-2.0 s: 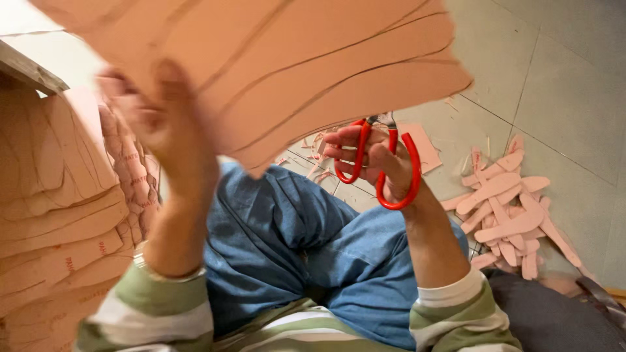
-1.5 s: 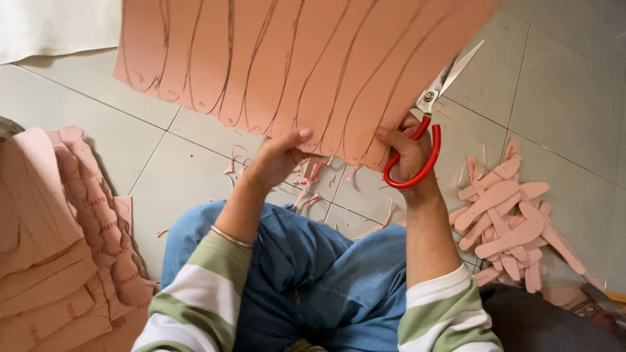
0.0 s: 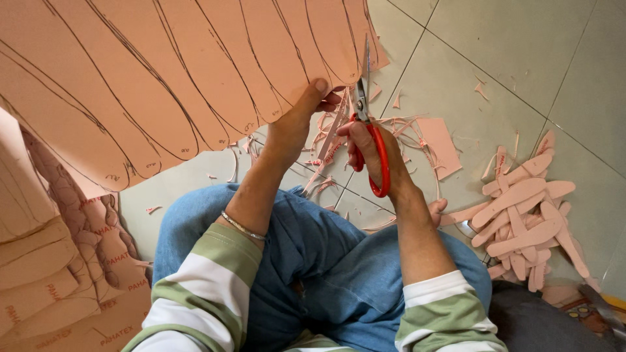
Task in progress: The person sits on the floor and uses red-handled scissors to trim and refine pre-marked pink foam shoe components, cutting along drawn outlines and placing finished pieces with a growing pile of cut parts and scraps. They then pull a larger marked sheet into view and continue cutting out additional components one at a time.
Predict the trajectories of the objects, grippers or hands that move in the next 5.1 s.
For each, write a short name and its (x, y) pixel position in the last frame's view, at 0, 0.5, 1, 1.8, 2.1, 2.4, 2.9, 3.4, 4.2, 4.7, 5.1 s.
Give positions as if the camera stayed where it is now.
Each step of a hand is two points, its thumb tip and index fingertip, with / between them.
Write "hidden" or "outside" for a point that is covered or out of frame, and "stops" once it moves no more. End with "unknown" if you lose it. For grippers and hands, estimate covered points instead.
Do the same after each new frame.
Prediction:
red-handled scissors: (365, 122) (368, 122) (372, 123) (378, 120) (376, 120) (385, 121) (392, 120) (393, 120) (424, 134) (398, 128) (400, 134)
large pink sheet with drawn outlines: (186, 68) (192, 70) (198, 72) (204, 71) (204, 69) (219, 62) (221, 61) (229, 61) (171, 59) (219, 50) (206, 59)
left hand: (319, 81)/(329, 77) (318, 82)/(330, 83) (325, 88)/(335, 90) (334, 94)/(330, 124) (333, 98)/(328, 126) (337, 101)/(332, 131) (340, 114)/(338, 136) (342, 118)/(332, 144) (298, 82)/(297, 111) (324, 106)/(317, 133) (326, 104)/(321, 128)
right hand: (358, 122)/(342, 137) (353, 122)/(352, 148) (356, 125)/(350, 142) (362, 120)/(359, 143) (362, 120)/(357, 144) (369, 117)/(364, 140) (377, 119)/(369, 139) (377, 118)/(371, 140) (434, 134)/(393, 153) (427, 121)/(373, 155) (436, 121)/(377, 163)

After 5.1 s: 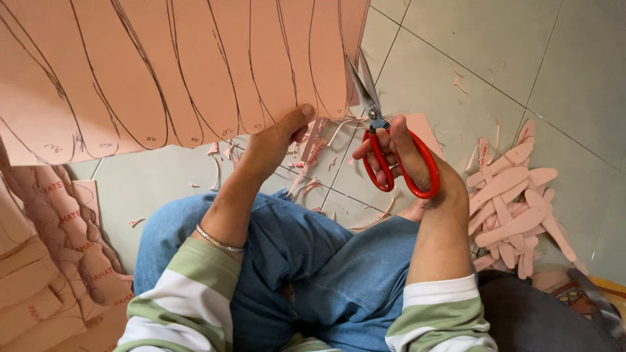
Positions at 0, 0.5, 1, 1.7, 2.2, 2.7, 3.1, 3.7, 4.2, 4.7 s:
red-handled scissors: (381, 131) (377, 126) (369, 121) (370, 134) (356, 126) (439, 103) (437, 99) (486, 112) (488, 110) (493, 110)
large pink sheet with drawn outlines: (181, 66) (194, 59) (222, 60) (228, 67) (234, 43) (205, 41) (338, 119) (438, 68) stops
left hand: (306, 105)/(303, 130) (305, 111)/(298, 134) (311, 117)/(302, 143) (313, 119)/(312, 146) (270, 91)/(284, 89) (226, 81)/(231, 84) (250, 88)/(234, 47) unknown
right hand: (414, 117)/(361, 161) (417, 114)/(377, 158) (376, 112)/(345, 140) (347, 122)/(349, 139) (350, 134)/(338, 145) (451, 96)/(401, 121) (405, 115)/(390, 106) (451, 89)/(445, 73) (448, 89)/(445, 79) (453, 88)/(455, 71)

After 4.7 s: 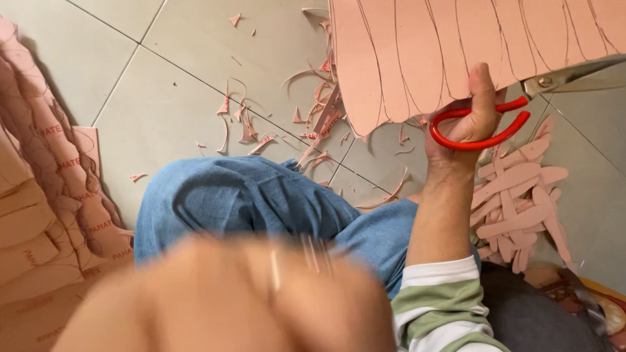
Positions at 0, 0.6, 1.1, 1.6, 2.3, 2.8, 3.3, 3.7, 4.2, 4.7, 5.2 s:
red-handled scissors: (520, 100) (465, 73) (355, 116) (360, 114) (364, 118) (364, 119) (362, 120) (370, 113) (367, 114) (366, 116) (364, 120)
large pink sheet with drawn outlines: (465, 49) (373, 4) outside (329, 1) (344, 0) (356, 5) (365, 7) (386, 0) (381, 1) (377, 3) (392, 5)
right hand: (483, 71)/(487, 53) (462, 86)/(420, 75) (357, 134)/(333, 122) (369, 135)/(343, 133) (366, 138)/(352, 134) (376, 136)/(351, 141) (373, 138)/(351, 140) (376, 126)/(359, 137) (371, 129)/(356, 135) (369, 129)/(362, 145) (373, 133)/(356, 147)

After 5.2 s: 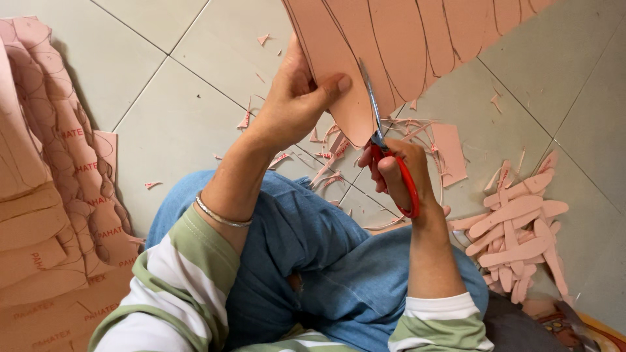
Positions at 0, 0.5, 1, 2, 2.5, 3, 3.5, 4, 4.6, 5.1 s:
large pink sheet with drawn outlines: (416, 39) (435, 42) (419, 40) (467, 53) (400, 50) (406, 49) (417, 49) (422, 52) (418, 52) (414, 50)
pink insole-shaped strip: hidden (344, 82) (334, 79) (339, 81) (334, 74) (330, 70) (333, 71) (336, 77) stops
left hand: (345, 81)/(329, 19) (352, 96)/(338, 28) (338, 66)/(329, 32) (352, 87)/(338, 32) (349, 82)/(336, 28) (340, 76)/(341, 44) (347, 77)/(346, 46) (350, 91)/(345, 47) (352, 94)/(348, 49) (353, 92)/(348, 52)
right hand: (391, 159)/(367, 168) (393, 162)/(369, 176) (390, 157)/(372, 173) (393, 167)/(384, 176) (390, 159)/(377, 177) (389, 154)/(372, 180) (378, 151)/(364, 176) (377, 148)/(369, 176) (369, 154)/(375, 171) (366, 153)/(370, 165)

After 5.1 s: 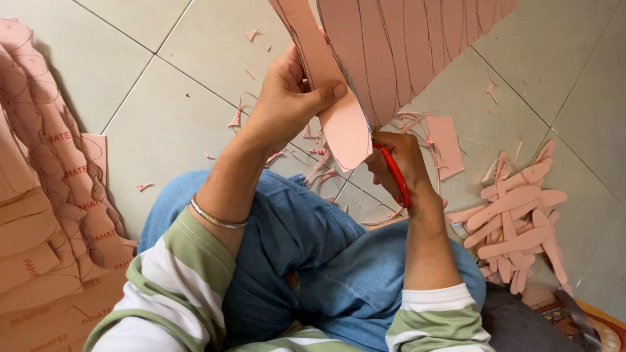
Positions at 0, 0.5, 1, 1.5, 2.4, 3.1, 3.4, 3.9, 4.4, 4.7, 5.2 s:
large pink sheet with drawn outlines: (406, 41) (389, 42) (377, 44) (380, 47) (357, 44) (373, 52) (379, 58) (389, 57) (390, 51) stops
pink insole-shaped strip: (324, 72) (325, 73) (323, 72) (321, 72) (324, 106) (314, 69) stops
left hand: (345, 87)/(339, 45) (345, 89)/(334, 36) (338, 89)/(335, 40) (336, 91)/(335, 44) (314, 70)/(316, 40) (317, 65)/(327, 55) (320, 69)/(329, 56) (324, 77)/(331, 51) (328, 85)/(331, 49) (329, 85)/(329, 45) (331, 80)/(330, 40)
right hand: (361, 148)/(366, 160) (368, 143)/(372, 165) (362, 149)/(369, 167) (361, 145)/(368, 167) (412, 167)/(364, 174) (393, 147)/(361, 171) (405, 145)/(367, 178) (384, 143)/(370, 169) (373, 131)/(363, 170) (359, 146)/(365, 165) (375, 138)/(369, 168)

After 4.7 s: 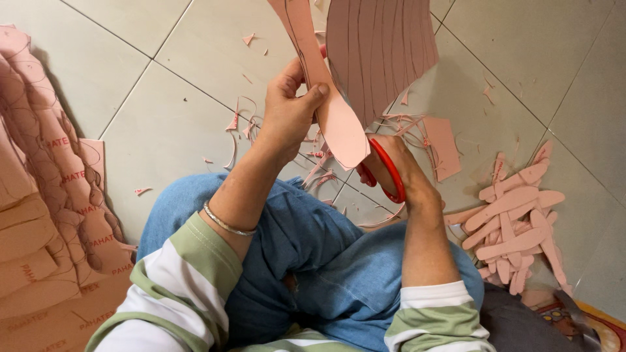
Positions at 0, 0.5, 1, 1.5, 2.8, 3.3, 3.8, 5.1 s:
red-handled scissors: (376, 152) (369, 145) (362, 142) (354, 141) (369, 118) (370, 122) (371, 118) (389, 110)
large pink sheet with drawn outlines: (379, 51) (381, 54) (380, 55) (378, 57) (385, 65) stops
pink insole-shaped strip: (316, 70) (315, 70) (313, 72) (309, 70) (344, 134) (349, 140) (346, 136) (264, 46)
left hand: (326, 88)/(326, 49) (328, 83)/(327, 44) (324, 83)/(314, 52) (318, 82)/(307, 58) (355, 105)/(351, 119) (356, 111)/(352, 125) (354, 109)/(348, 124) (331, 80)/(334, 79)
right hand: (357, 148)/(363, 167) (372, 141)/(367, 170) (370, 140)/(367, 175) (359, 135)/(347, 171) (377, 131)/(360, 151) (377, 130)/(358, 155) (387, 127)/(363, 158) (365, 117)/(358, 120)

